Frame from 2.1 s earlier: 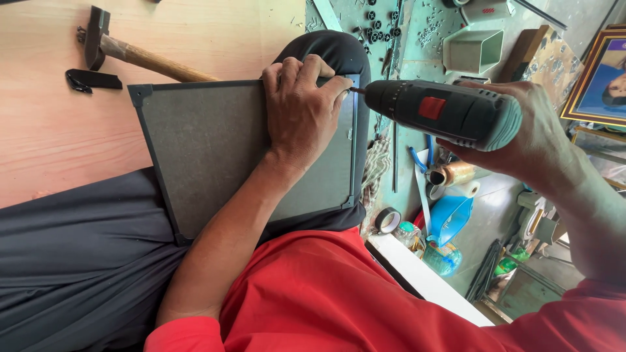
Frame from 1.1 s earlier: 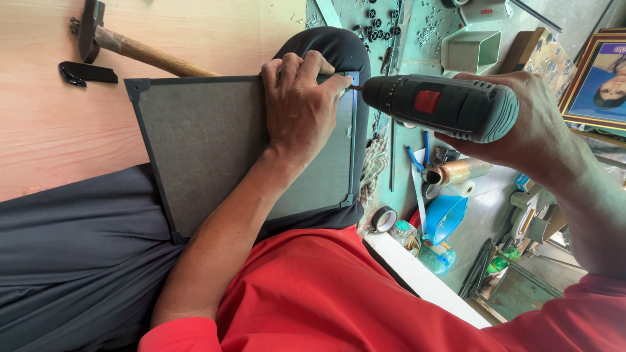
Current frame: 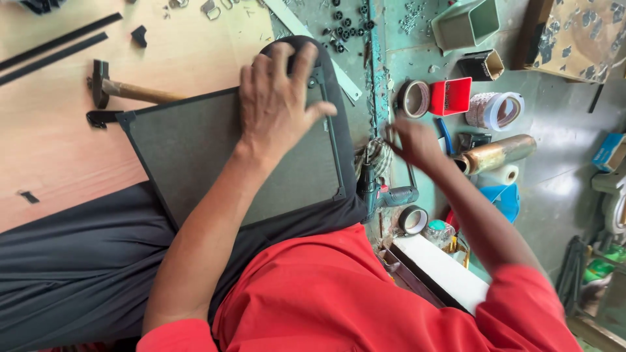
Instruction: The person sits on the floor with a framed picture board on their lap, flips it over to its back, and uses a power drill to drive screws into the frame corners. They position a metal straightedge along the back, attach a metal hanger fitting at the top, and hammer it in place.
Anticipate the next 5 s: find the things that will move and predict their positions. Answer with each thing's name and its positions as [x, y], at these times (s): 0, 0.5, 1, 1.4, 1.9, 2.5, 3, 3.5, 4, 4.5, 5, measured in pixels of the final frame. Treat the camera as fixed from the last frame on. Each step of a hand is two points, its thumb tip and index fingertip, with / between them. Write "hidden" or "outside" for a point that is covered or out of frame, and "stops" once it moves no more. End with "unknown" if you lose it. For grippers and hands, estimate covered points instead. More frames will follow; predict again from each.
black-edged picture frame board: [240, 152] [244, 143] [261, 155] [260, 148] [254, 146] [258, 142] [257, 145] [258, 145] [256, 151] stops
left hand: [334, 116]/[315, 55] [184, 35]/[160, 50] [202, 79]/[160, 55] [305, 91]/[301, 54] [315, 84]/[311, 61] [309, 87]/[314, 61] [310, 98]/[311, 61] [320, 101]/[318, 63] [318, 100]/[315, 63] [318, 93]/[317, 69] [317, 94]/[314, 70]
right hand: [385, 143]/[389, 132] [338, 43]/[343, 39] [321, 88]/[328, 76] [314, 76]/[326, 56] [323, 70]/[329, 60] [334, 90]/[338, 67] [391, 124]/[400, 114] [377, 28]/[382, 15] [335, 85]/[336, 76] [377, 93]/[369, 78] [445, 97]/[449, 93]

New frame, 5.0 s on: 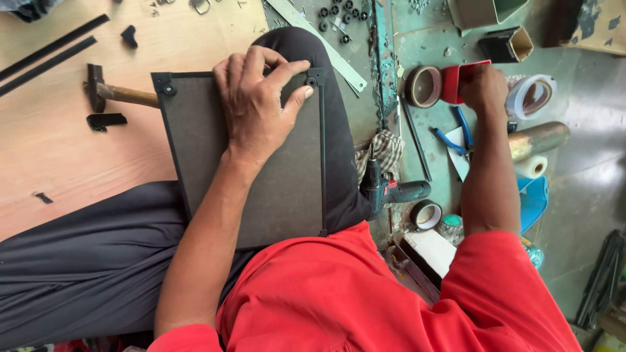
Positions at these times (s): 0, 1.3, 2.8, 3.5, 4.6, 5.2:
cordless power drill: [383, 190] [383, 190] [383, 190] [383, 190] [406, 107] [395, 80]
left hand: [309, 91]/[303, 66] [303, 93]/[292, 68] [302, 92]/[293, 78] stops
right hand: [460, 81]/[464, 76] [312, 84]/[313, 83] [304, 82]/[316, 82] [394, 178]/[393, 160] [403, 145]/[396, 107] [396, 120]/[390, 91]

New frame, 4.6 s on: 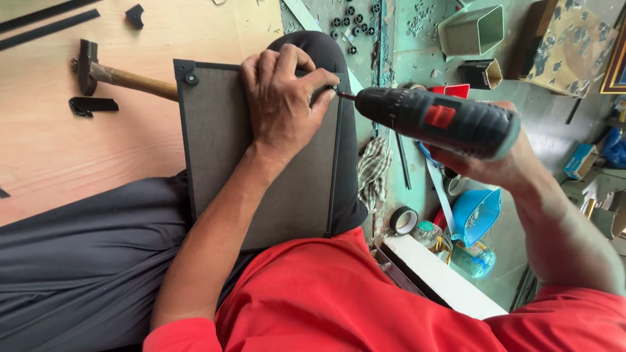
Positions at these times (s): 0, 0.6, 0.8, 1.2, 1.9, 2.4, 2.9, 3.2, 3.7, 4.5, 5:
black-edged picture frame board: [259, 154] [264, 153] [264, 152] [268, 153] [269, 153] [264, 151] [252, 116] [255, 129] [278, 159] [247, 162] [264, 148]
cordless power drill: [437, 119] [422, 91] [416, 93] [392, 100] [388, 95] [399, 96] [395, 193] [402, 183] stops
steel ruler: [306, 20] [306, 20] [306, 20] [306, 20] [306, 20] [306, 20] [306, 20] [306, 20] [329, 46] [369, 46] [311, 137]
left hand: [334, 93]/[333, 80] [331, 89]/[330, 83] [329, 89]/[330, 82] [329, 88]/[328, 81] [329, 88]/[330, 80] [328, 87]/[330, 79] [270, 2]/[245, 3] [148, 121]/[118, 113] [159, 183]/[125, 165] [248, 96]/[222, 54] [267, 89]/[250, 40]
right hand: [429, 153]/[426, 118] [426, 130]/[423, 103] [427, 132]/[422, 104] [420, 137]/[423, 103] [421, 127]/[420, 97] [420, 134]/[419, 99] [398, 188]/[398, 173] [390, 162]/[394, 152] [363, 91]/[374, 86] [438, 112]/[430, 105] [385, 190]/[378, 190]

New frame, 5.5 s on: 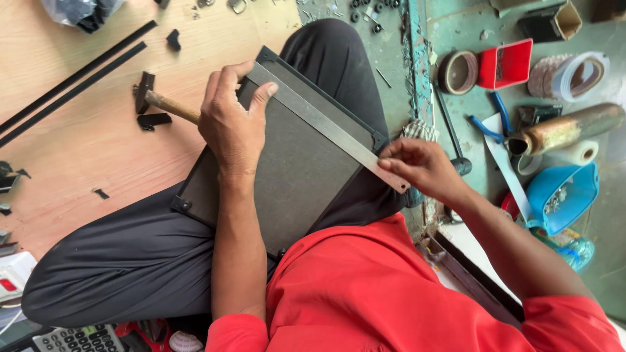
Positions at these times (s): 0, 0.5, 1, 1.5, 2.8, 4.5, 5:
steel ruler: [328, 127] [328, 121] [337, 120] [332, 115] [324, 111] [441, 164] [441, 164]
long thin nail: [383, 77] [383, 77] [377, 73] [373, 100] [345, 105] hidden hidden
left hand: [275, 86]/[250, 67] [302, 104]/[250, 63] [315, 103]/[270, 57] [313, 100]/[269, 54] [313, 104]/[266, 58] [284, 115]/[243, 77] [282, 114]/[244, 76]
right hand: [386, 165]/[383, 163] [388, 155]/[386, 154] [378, 80]/[389, 73] [380, 110]/[381, 97] [348, 113]/[353, 112] outside [249, 7]/outside

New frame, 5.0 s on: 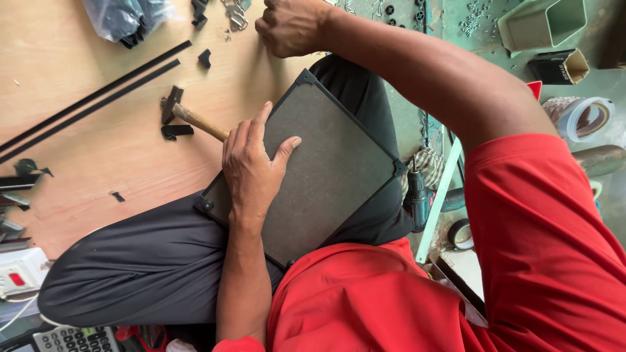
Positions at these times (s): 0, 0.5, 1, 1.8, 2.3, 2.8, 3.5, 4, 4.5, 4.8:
black-edged picture frame board: [298, 171] [289, 172] [331, 155] [348, 192] [346, 182] [348, 180] [350, 181] [348, 182] [349, 181] [353, 182]
metal ring hanger fitting: hidden [360, 133] [393, 106] [380, 123] [360, 104] [353, 106] [355, 109] [356, 108] stops
long thin nail: hidden hidden hidden [394, 106] [382, 96] [370, 86] hidden hidden hidden hidden
left hand: [299, 140]/[267, 103] [289, 142]/[242, 94] [312, 102]/[285, 62] [325, 136]/[317, 95] [341, 130]/[341, 102] [342, 112]/[343, 100] [352, 115]/[352, 107] [350, 114]/[349, 107] [355, 111]/[355, 108] [361, 110]/[360, 112]
right hand: [274, 32]/[286, 25] [373, 126]/[371, 121] [401, 104]/[410, 103] [379, 120]/[388, 118] [366, 108]/[371, 93] [355, 108]/[363, 101] [403, 119]/[398, 103] [367, 114]/[368, 104] [366, 115]/[362, 99] [407, 109]/[411, 93]

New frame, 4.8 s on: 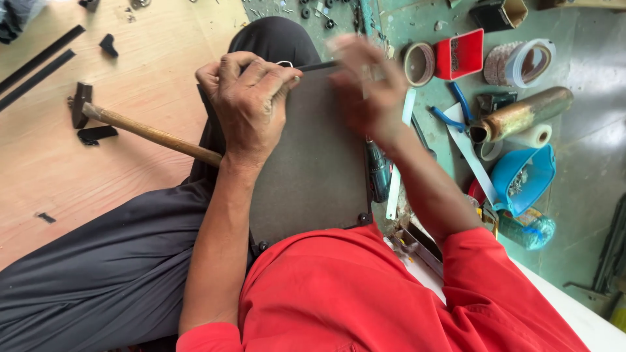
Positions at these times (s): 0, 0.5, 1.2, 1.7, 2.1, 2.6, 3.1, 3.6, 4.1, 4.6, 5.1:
black-edged picture frame board: [301, 154] [300, 156] [294, 190] [293, 198] [292, 165] [290, 151] [295, 164] [298, 159] [307, 165] [306, 154] [301, 156]
wooden-handled hammer: [137, 127] [137, 127] [93, 122] outside [349, 96] [477, 110] [395, 96] [384, 112] [393, 105] stops
left hand: [295, 73]/[294, 75] [299, 72]/[297, 73] [294, 85]/[287, 76] [285, 85]/[286, 78] [291, 79]/[288, 74] [285, 81]/[291, 80] [286, 84]/[286, 78] [284, 83]/[283, 70] [283, 83]/[283, 72] [283, 83]/[283, 73] [281, 82]/[278, 72]
right hand: [346, 68]/[345, 47] [345, 156]/[340, 139] [143, 141]/[131, 124] [97, 210]/[46, 185] [388, 117]/[385, 90] [376, 128]/[367, 104] [400, 122]/[406, 111] [366, 100]/[369, 81] [307, 94]/[297, 88] [424, 16]/outside outside

